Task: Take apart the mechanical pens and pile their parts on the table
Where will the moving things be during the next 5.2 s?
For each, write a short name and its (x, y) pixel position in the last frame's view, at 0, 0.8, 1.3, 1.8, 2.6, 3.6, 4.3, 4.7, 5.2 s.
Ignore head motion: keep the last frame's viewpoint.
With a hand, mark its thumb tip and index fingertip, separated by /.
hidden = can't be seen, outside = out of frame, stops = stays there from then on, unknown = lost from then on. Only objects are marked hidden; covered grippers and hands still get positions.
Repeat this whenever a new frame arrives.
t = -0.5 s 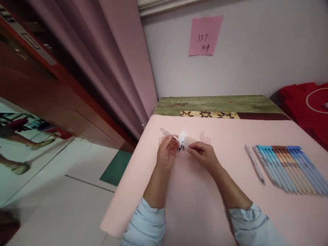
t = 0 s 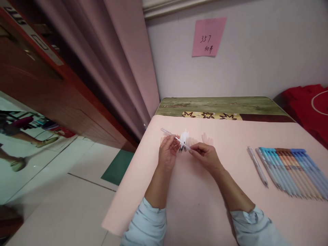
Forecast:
pale pink mechanical pen: (185, 145) (184, 142) (185, 140) (184, 141) (184, 141) (186, 142) (183, 138) (201, 143) (257, 159)
clear patterned pen barrel: (167, 133) (174, 135) (176, 136) (174, 136) (175, 136) (178, 137) (176, 132) (196, 136) hidden
left hand: (174, 137)/(175, 137) (179, 137)/(179, 138) (184, 138)/(181, 139) (182, 138)/(180, 139) (183, 138)/(181, 140) (185, 139)/(184, 140) (185, 137)/(182, 138) (189, 139)/(186, 137) (173, 146)/(172, 144)
right hand: (190, 151)/(190, 151) (190, 149)/(190, 146) (193, 145)/(193, 146) (191, 147)/(193, 141) (191, 147)/(193, 148) (195, 144)/(193, 153) (190, 144)/(190, 144) (206, 152)/(206, 153) (261, 168)/(263, 173)

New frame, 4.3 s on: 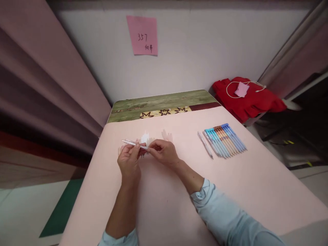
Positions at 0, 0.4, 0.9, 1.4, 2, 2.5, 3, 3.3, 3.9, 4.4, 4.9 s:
pale pink mechanical pen: (138, 146) (157, 145) (204, 143) (203, 144) (205, 148) stops
clear patterned pen barrel: (129, 142) (152, 139) hidden hidden hidden hidden hidden hidden hidden hidden hidden
left hand: (140, 145)/(138, 146) (144, 145)/(142, 143) (129, 158)/(129, 156) (141, 174)/(142, 173) (138, 181)/(139, 178) (145, 161)/(141, 151) (152, 155)/(151, 141) (159, 154)/(153, 142) (136, 136)/(135, 136) unknown
right hand: (147, 150)/(149, 149) (165, 152)/(165, 152) (207, 149)/(210, 152) (208, 152)/(211, 151) (209, 152)/(211, 150) (175, 143)/(175, 145) (171, 141)/(172, 143) (170, 142)/(169, 144) (171, 140)/(171, 138) (170, 140)/(169, 138) (169, 143)/(167, 141)

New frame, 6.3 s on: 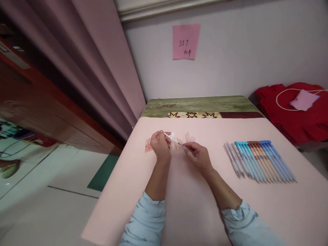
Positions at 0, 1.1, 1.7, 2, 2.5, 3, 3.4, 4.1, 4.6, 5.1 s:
translucent pink pen grip section: (186, 148) (186, 147) (186, 147) (190, 144) stops
white ink refill: (172, 139) (174, 140) (181, 142) (187, 136) stops
left hand: (163, 130)/(164, 134) (166, 132)/(165, 135) (180, 135)/(177, 138) (173, 138)/(172, 138) (150, 147)/(155, 143) (147, 150)/(154, 147) (151, 146)/(153, 142) (154, 152)/(158, 141) (155, 149)/(157, 138) (153, 150)/(153, 137)
right hand: (186, 151)/(183, 147) (185, 149)/(185, 147) (185, 147)/(184, 146) (189, 145)/(189, 144) stops

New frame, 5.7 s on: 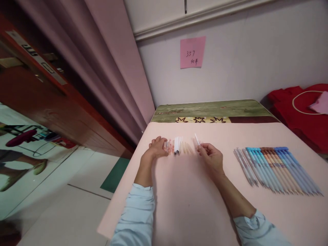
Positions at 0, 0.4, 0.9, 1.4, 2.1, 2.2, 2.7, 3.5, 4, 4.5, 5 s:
translucent pink pen grip section: (199, 146) (199, 145) (197, 146) (198, 146) (193, 154) (192, 155) (192, 154) (194, 151) (191, 150) stops
white ink refill: (196, 139) (197, 138) (194, 140) (195, 139) (188, 147) (185, 149) (183, 149) hidden hidden hidden hidden
clear pen barrel with clip: (166, 144) (164, 143) (173, 140) (171, 139) (167, 140) (169, 141) (171, 140) (176, 142) stops
left hand: (166, 154)/(168, 143) (167, 151)/(164, 139) (181, 144)/(169, 137) (174, 140)/(167, 137) (169, 140)/(169, 139) (171, 141)/(171, 141) (174, 141)/(173, 142) (181, 142)/(181, 143) (178, 142)/(177, 144) stops
right hand: (200, 147)/(199, 147) (200, 147)/(199, 147) (197, 149)/(196, 149) (200, 146)/(198, 147) (193, 155)/(191, 153) (192, 157)/(189, 155) (193, 158)/(190, 155) (192, 152)/(195, 150) (190, 153)/(193, 148) (192, 151)/(192, 150) (190, 154)/(192, 151)

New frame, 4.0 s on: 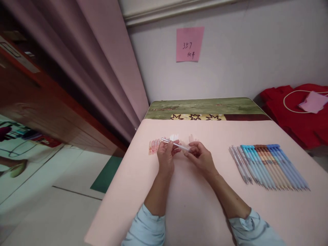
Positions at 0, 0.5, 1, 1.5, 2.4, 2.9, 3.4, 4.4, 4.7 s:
translucent pink pen grip section: (187, 150) (186, 149) (186, 150) (188, 152) (186, 151) (216, 157) (237, 164) (237, 172) (237, 172)
clear pen barrel with clip: (168, 141) (168, 141) (169, 141) (170, 141) (171, 140) (194, 137) (227, 147) (230, 153) (230, 153)
left hand: (174, 141)/(172, 143) (173, 141)/(172, 143) (174, 141)/(173, 143) (176, 142)/(176, 143) (177, 143)/(177, 144) (207, 139)/(201, 139) (239, 150)/(231, 143) (186, 144)/(186, 142) (164, 146)/(165, 146)
right hand: (186, 153)/(189, 147) (188, 151)/(188, 149) (186, 154)/(188, 151) (185, 155)/(189, 152) (187, 152)/(188, 157) unknown

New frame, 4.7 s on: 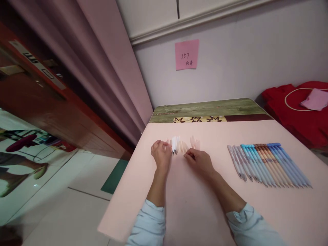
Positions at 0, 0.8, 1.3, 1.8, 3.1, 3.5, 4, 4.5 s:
left hand: (166, 146)/(168, 146) (176, 146)/(177, 146) (180, 149)/(179, 153) (182, 149)/(181, 153) (146, 150)/(146, 147) (142, 148)/(143, 146) (151, 148)/(152, 148) (154, 149)/(152, 151)
right hand: (187, 155)/(187, 158) (187, 155)/(187, 157) (186, 155)/(186, 157) (206, 140)/(203, 143) (202, 151)/(200, 143) (201, 150)/(202, 145) (200, 149)/(203, 148) (207, 145)/(207, 143)

